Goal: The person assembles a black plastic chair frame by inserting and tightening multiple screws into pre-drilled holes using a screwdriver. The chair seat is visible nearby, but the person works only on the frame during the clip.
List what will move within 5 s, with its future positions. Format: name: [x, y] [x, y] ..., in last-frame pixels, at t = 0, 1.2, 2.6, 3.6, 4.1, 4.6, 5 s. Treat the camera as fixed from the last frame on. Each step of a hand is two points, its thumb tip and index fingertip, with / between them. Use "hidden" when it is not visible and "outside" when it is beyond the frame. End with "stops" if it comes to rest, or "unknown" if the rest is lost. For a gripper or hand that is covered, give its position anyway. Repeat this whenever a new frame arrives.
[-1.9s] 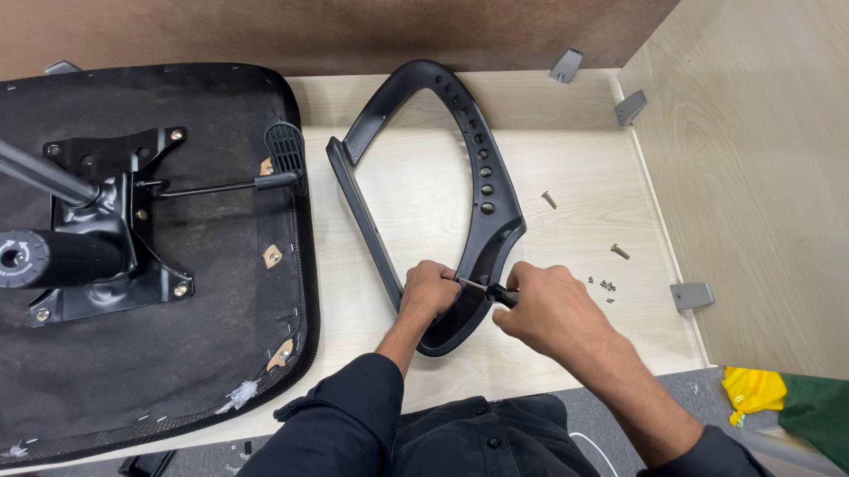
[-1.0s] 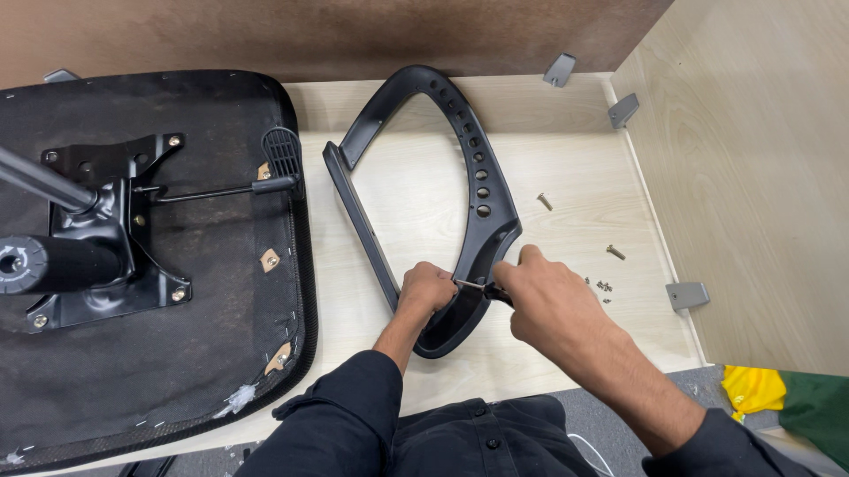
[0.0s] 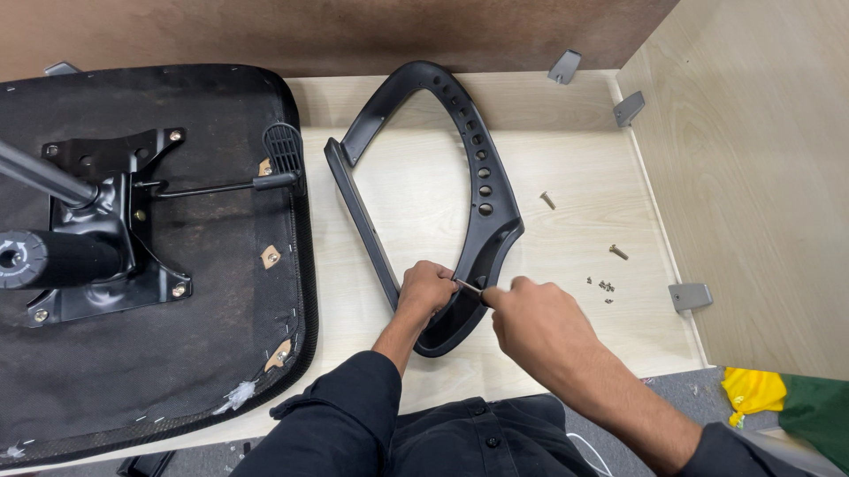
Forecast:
right hand: [496, 311]/[492, 298] [538, 309]/[519, 292] [501, 323]/[505, 296] [510, 323]/[490, 287] [501, 316]/[494, 300] [517, 316]/[491, 289] [503, 304]/[493, 289]

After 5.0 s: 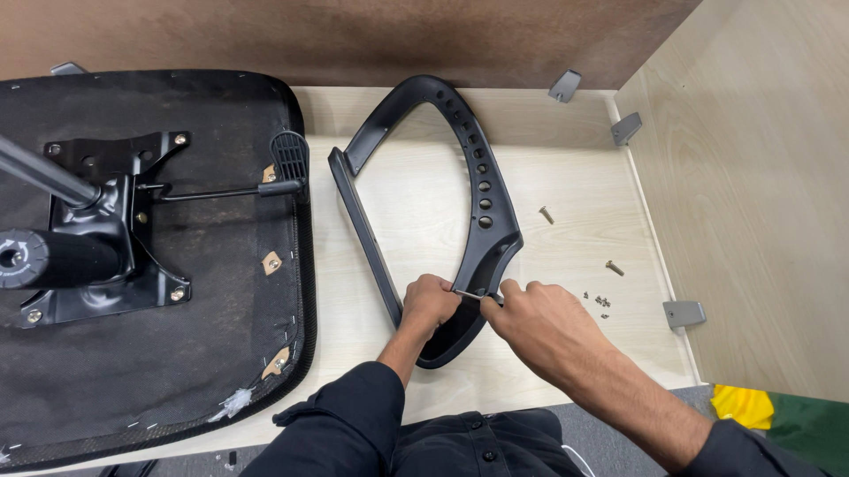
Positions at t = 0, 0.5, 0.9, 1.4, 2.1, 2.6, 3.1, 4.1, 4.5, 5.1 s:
right hand: [503, 316]/[494, 300] [510, 332]/[497, 301] [497, 315]/[499, 308] [525, 315]/[504, 304] [515, 320]/[508, 305] [505, 316]/[495, 303] [516, 337]/[494, 298] [511, 328]/[501, 302] [507, 323]/[493, 303] [520, 341]/[500, 303]

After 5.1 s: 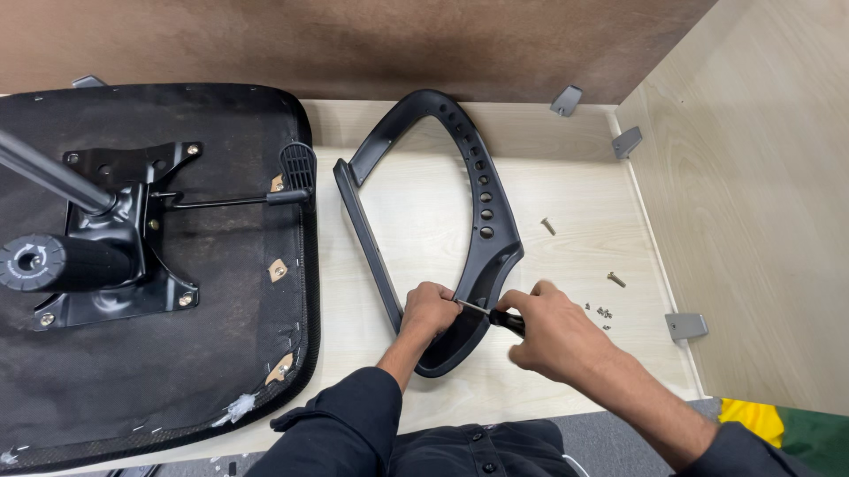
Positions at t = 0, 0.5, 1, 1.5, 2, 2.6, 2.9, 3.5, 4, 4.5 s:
right hand: [521, 349]/[502, 311] [505, 328]/[502, 320] [531, 328]/[510, 311] [501, 323]/[496, 314] [534, 326]/[519, 315] [513, 327]/[508, 314] [532, 321]/[514, 311] [510, 332]/[509, 316] [510, 321]/[501, 312] [518, 324]/[518, 314]

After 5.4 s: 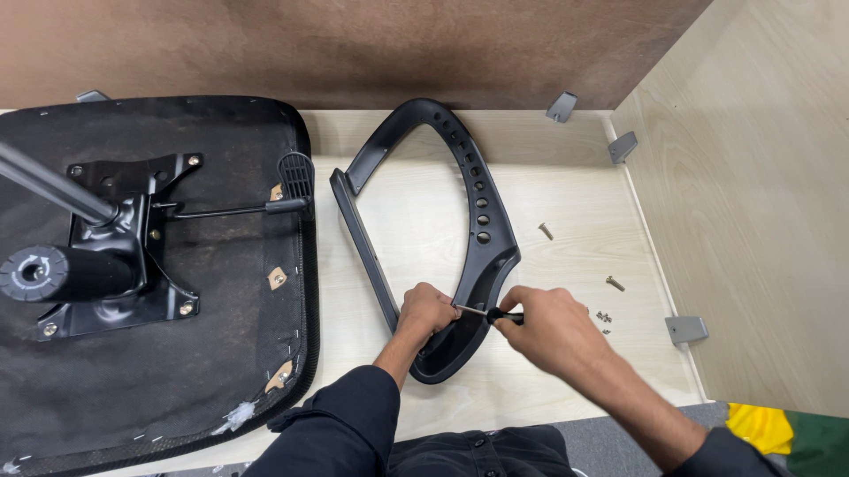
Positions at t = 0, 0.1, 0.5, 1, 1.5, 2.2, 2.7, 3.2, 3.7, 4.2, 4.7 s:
right hand: [508, 331]/[513, 321] [512, 342]/[513, 316] [510, 335]/[494, 312] [507, 350]/[501, 320] [503, 330]/[502, 320] [509, 339]/[504, 326] [515, 331]/[522, 323] [511, 323]/[502, 315] [507, 355]/[505, 320] [505, 329]/[505, 323] [528, 331]/[508, 305]

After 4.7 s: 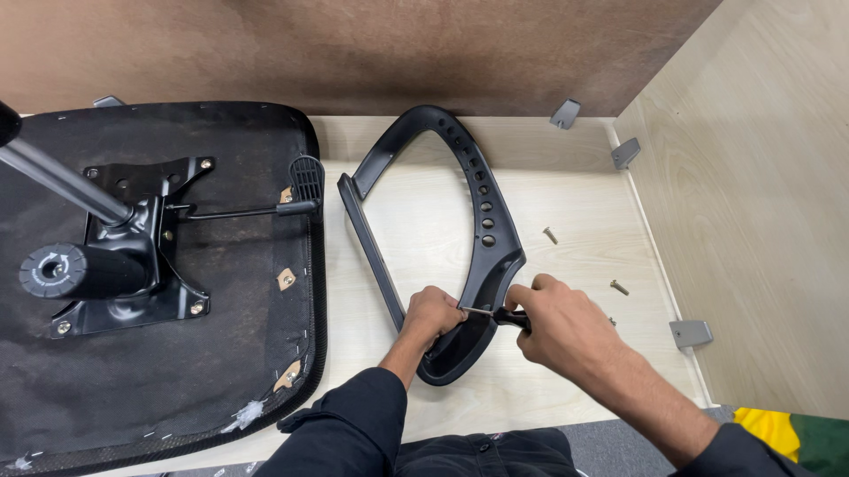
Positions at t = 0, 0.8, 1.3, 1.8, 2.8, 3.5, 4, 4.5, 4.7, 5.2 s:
right hand: [533, 330]/[513, 305] [508, 329]/[511, 325] [529, 336]/[514, 326] [512, 332]/[514, 324] [507, 329]/[505, 320] [519, 340]/[512, 327] [535, 339]/[521, 320] [508, 342]/[513, 335] [515, 356]/[521, 328] [516, 346]/[509, 333]

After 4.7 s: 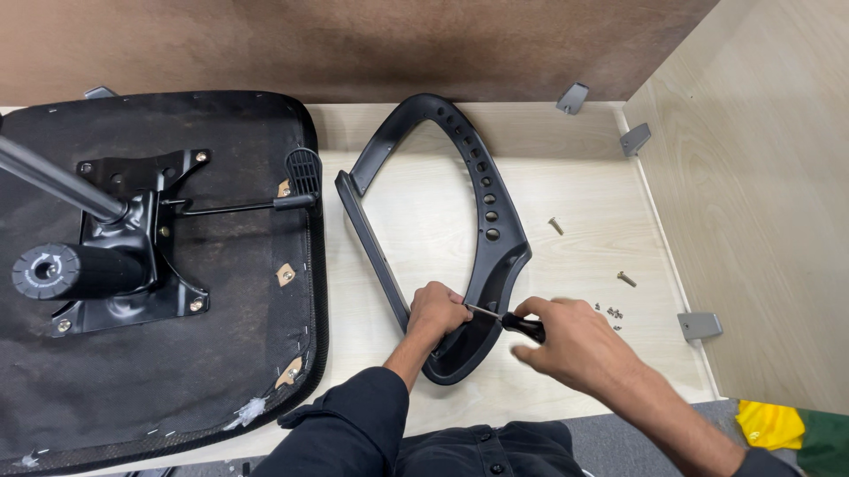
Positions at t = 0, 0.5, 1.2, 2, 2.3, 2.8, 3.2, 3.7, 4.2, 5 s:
black-handled screwdriver: [509, 321] [502, 321] [502, 320] [505, 327] [498, 325] [507, 325] [499, 333] [521, 324] [613, 339] [671, 383]
black plastic chair armrest frame: [488, 244] [486, 244] [488, 243] [493, 248] [493, 248] [493, 247] [491, 248] [486, 255] [478, 267] [478, 267]
left hand: [469, 316]/[459, 306] [468, 317]/[459, 308] [470, 316]/[460, 307] [472, 322]/[463, 313] [471, 323]/[465, 316] [471, 323]/[464, 315] [470, 324]/[463, 315] [468, 312]/[459, 318] [450, 312]/[443, 309] [600, 339]/[595, 337]
right hand: [517, 350]/[523, 322] [518, 340]/[511, 327] [527, 338]/[517, 326] [537, 354]/[520, 324] [516, 345]/[511, 331] [533, 345]/[535, 333] [513, 351]/[507, 339] [530, 343]/[538, 327] [621, 361]/[631, 343] [676, 399]/[687, 389]

